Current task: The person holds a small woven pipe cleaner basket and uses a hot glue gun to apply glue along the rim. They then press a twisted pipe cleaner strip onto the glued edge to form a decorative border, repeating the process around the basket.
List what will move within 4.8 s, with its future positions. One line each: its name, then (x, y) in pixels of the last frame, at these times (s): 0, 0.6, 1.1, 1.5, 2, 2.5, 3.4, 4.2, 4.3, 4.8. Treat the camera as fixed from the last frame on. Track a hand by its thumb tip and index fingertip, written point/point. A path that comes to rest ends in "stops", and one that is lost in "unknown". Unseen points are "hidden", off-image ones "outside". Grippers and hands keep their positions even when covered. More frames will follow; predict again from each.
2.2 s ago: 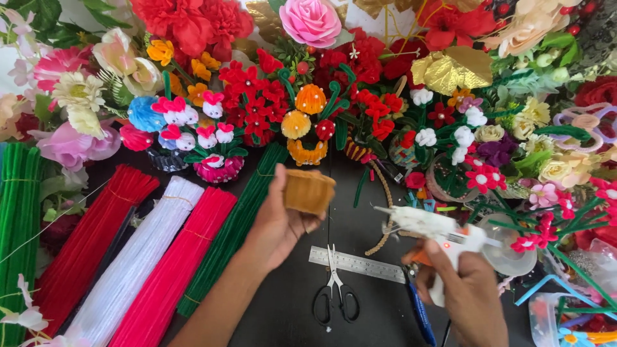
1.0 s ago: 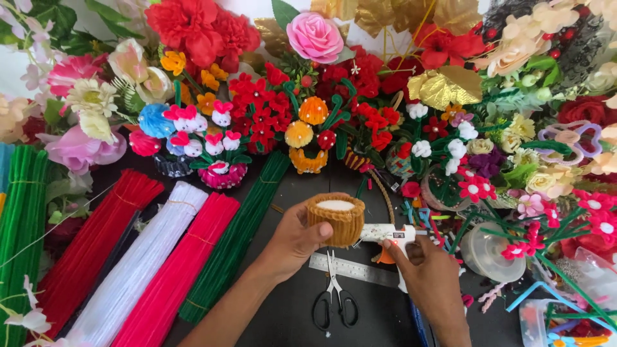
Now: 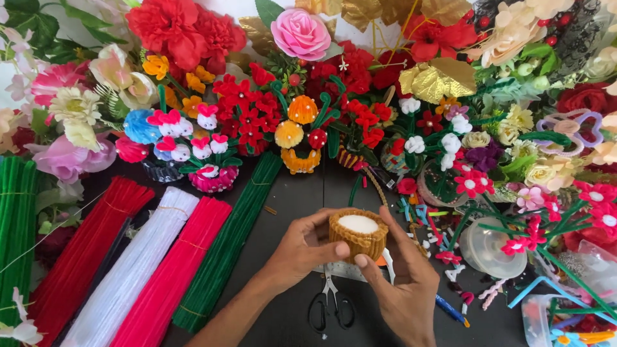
right hand: (361, 256)/(387, 211) (355, 253)/(380, 209) (354, 253)/(378, 209) (358, 251)/(383, 209) (356, 251)/(381, 209) (354, 252)/(379, 209) (376, 242)/(377, 212) (368, 240)/(375, 214) stops

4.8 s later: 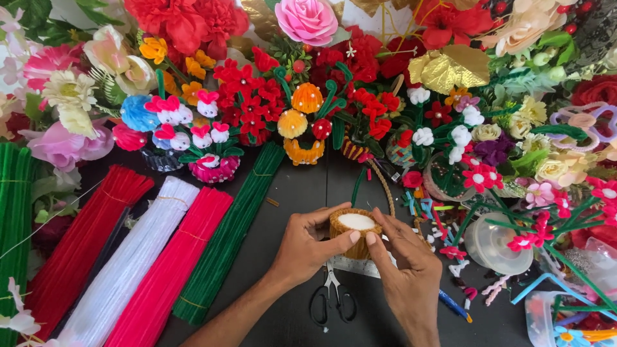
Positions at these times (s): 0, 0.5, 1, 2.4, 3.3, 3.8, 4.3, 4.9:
small brown pipe cleaner basket: (355, 231) (354, 231) (354, 231) (359, 231) (354, 217) (355, 218) (356, 219) (348, 218)
left hand: (354, 236)/(352, 204) (354, 235)/(352, 204) (354, 236)/(352, 204) (360, 241)/(356, 202) (362, 243)/(341, 188) (366, 244)/(347, 190) (363, 246)/(349, 189) (355, 237)/(339, 191)
right hand: (370, 236)/(377, 209) (370, 236)/(376, 210) (369, 237)/(375, 210) (378, 233)/(381, 208) (363, 248)/(384, 204) (372, 249)/(388, 208) (372, 247)/(389, 209) (376, 251)/(383, 214)

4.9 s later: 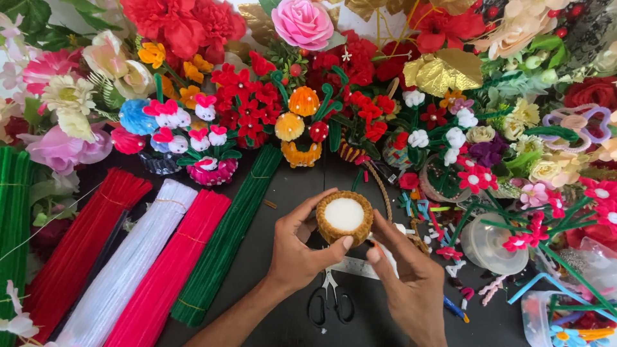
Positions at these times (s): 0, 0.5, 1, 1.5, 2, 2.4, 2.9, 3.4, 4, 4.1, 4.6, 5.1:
small brown pipe cleaner basket: (344, 219) (338, 214) (332, 209) (350, 230) stops
left hand: (351, 238)/(335, 193) (342, 232)/(329, 190) (334, 222)/(324, 185) (354, 255)/(342, 201) (358, 256)/(345, 204) (358, 257)/(347, 206) (357, 255)/(348, 207) (356, 250)/(349, 207) stops
right hand: (372, 252)/(379, 215) (475, 268)/(470, 272) unknown

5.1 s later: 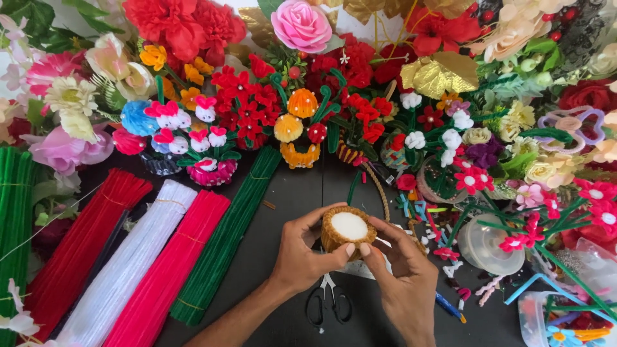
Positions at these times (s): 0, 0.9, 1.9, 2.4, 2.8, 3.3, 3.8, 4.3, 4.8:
small brown pipe cleaner basket: (348, 232) (352, 227) (351, 230) (352, 229) (343, 232) (328, 232) stops
left hand: (354, 246)/(346, 205) (361, 256)/(337, 198) (365, 260)/(342, 196) (367, 271)/(342, 193) (350, 247)/(342, 200) (334, 266)/(322, 201) (340, 279)/(320, 205) stops
right hand: (364, 246)/(372, 218) (385, 252)/(387, 218) (376, 251)/(380, 222) (377, 249)/(381, 221) (369, 249)/(371, 224) (355, 259)/(362, 246) (357, 259)/(362, 250) (355, 258)/(362, 248) (355, 257)/(359, 246)

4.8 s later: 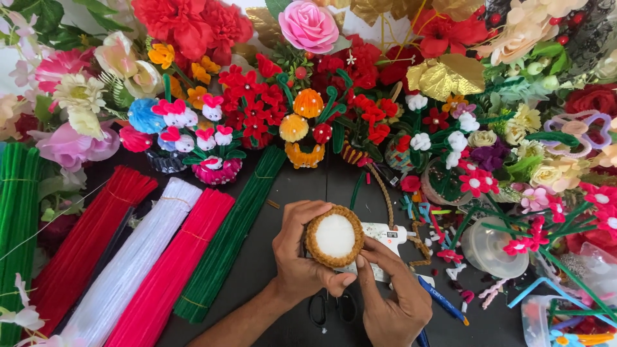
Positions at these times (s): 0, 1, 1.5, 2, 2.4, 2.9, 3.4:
small brown pipe cleaner basket: (335, 236) (328, 218) (330, 214) (317, 202) (319, 206) (318, 209) (303, 198)
white hot glue gun: (387, 241) (387, 241) (387, 241) (387, 241) (387, 241) (384, 239) (413, 259)
left hand: (350, 279)/(326, 208) (310, 207)/(336, 197) (316, 194)/(346, 203) (302, 176)/(334, 190) (306, 183)/(327, 191) (307, 184)/(339, 192) (289, 172)/(321, 181)
right hand: (360, 258)/(364, 247) outside unknown

